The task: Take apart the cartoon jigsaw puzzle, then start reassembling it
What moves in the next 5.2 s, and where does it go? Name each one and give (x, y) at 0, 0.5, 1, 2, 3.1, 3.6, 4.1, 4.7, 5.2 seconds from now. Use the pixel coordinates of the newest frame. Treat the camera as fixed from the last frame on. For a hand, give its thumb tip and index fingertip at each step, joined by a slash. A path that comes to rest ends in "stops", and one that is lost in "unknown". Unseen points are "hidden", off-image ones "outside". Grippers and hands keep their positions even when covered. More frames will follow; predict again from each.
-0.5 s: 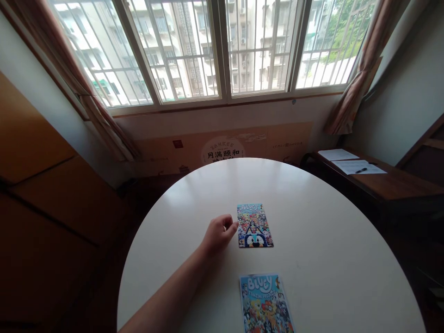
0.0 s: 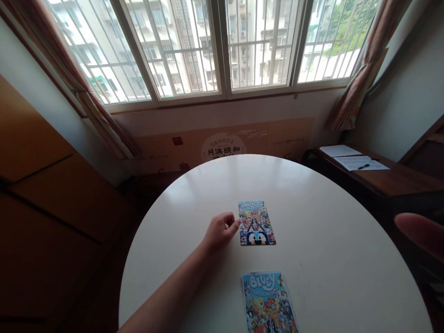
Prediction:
left hand: (238, 223)/(231, 231) (231, 212)/(230, 217) (240, 207)/(237, 201) (238, 208)/(239, 205) (238, 206)/(241, 204) (238, 207)/(241, 203) (238, 205)/(242, 202) stops

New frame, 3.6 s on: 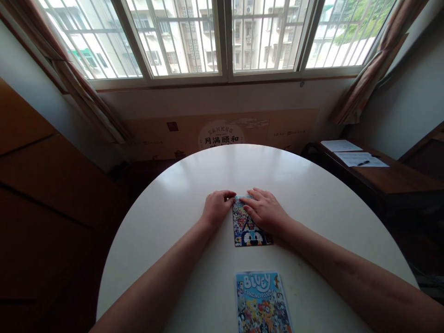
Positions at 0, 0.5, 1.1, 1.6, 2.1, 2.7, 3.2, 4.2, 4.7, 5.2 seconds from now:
right hand: (245, 207)/(240, 199) (245, 207)/(240, 199) (245, 207)/(240, 199) (247, 201)/(243, 189) (241, 195)/(240, 196) (241, 196)/(240, 197) (242, 199)/(241, 199) stops

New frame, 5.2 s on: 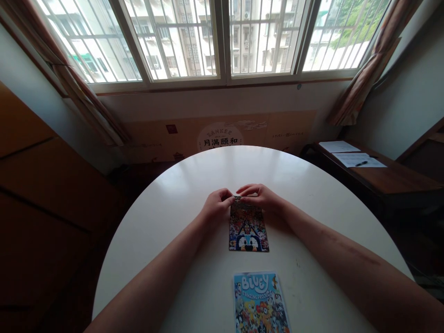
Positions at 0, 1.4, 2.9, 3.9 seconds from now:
small blue puzzle piece: (235, 199) (226, 197) (226, 201) (226, 201)
left hand: (235, 199)/(233, 202) (225, 194)/(225, 198) (234, 203)/(238, 203) (235, 203)/(238, 203)

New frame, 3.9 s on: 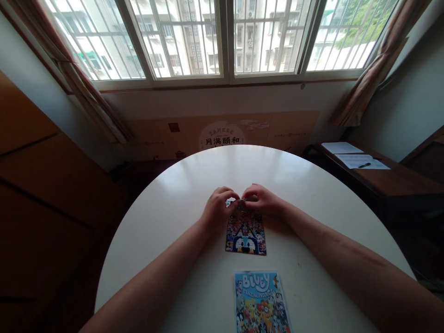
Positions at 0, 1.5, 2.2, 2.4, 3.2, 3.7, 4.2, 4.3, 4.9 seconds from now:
small blue puzzle piece: hidden hidden hidden hidden hidden hidden (238, 202) (235, 200) (227, 201)
left hand: (237, 201)/(240, 201) (235, 198)/(235, 197) (235, 202)/(236, 203) (237, 202)/(238, 203) (237, 202)/(240, 202) (238, 203)/(241, 203) (238, 202)/(241, 203) (236, 199)/(238, 200) (223, 193)/(224, 193)
right hand: (242, 205)/(243, 204) (246, 206)/(242, 204) (247, 205)/(237, 193) (246, 205)/(237, 189) (246, 206)/(237, 186) (245, 206)/(236, 184) (244, 206)/(237, 184) (244, 206)/(237, 184) (245, 207)/(236, 189)

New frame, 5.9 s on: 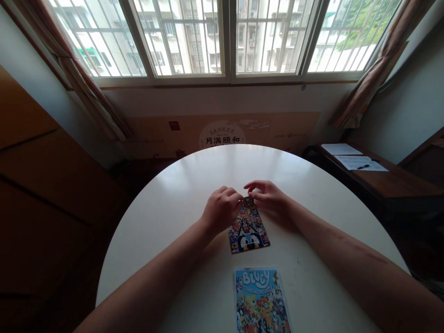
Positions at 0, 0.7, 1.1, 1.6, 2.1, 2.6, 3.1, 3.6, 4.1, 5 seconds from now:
left hand: (240, 202)/(242, 203) (256, 221)/(259, 212) stops
right hand: (250, 194)/(244, 189) (246, 198)/(244, 198) (246, 198)/(244, 198) (246, 199)/(244, 199) (247, 200)/(246, 200) (246, 200)/(244, 200) (246, 199)/(244, 201) (247, 199)/(244, 199) (251, 200)/(245, 197) (249, 197)/(244, 194)

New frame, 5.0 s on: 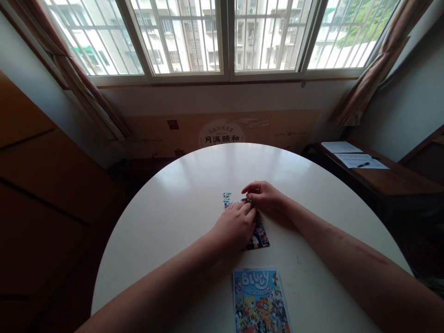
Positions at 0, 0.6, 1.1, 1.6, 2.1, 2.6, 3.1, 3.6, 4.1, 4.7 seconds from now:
small blue puzzle piece: hidden hidden hidden hidden hidden hidden (245, 194) (244, 191) (237, 193) (222, 196)
left hand: (256, 222)/(258, 211) (256, 222)/(258, 213) (256, 222)/(259, 212) (257, 222)/(260, 212) (257, 222)/(260, 212) (257, 222)/(260, 213) (257, 222)/(261, 212) (247, 207)/(249, 202) (236, 195)/(236, 193) (220, 191)/(220, 195)
right hand: (248, 196)/(242, 194) (244, 199)/(242, 196) (246, 198)/(243, 195) (246, 196)/(244, 192) (246, 198)/(243, 193) (246, 198)/(243, 194) (246, 194)/(244, 190) (247, 191)/(245, 187) (240, 195)/(236, 185) (247, 192)/(239, 186)

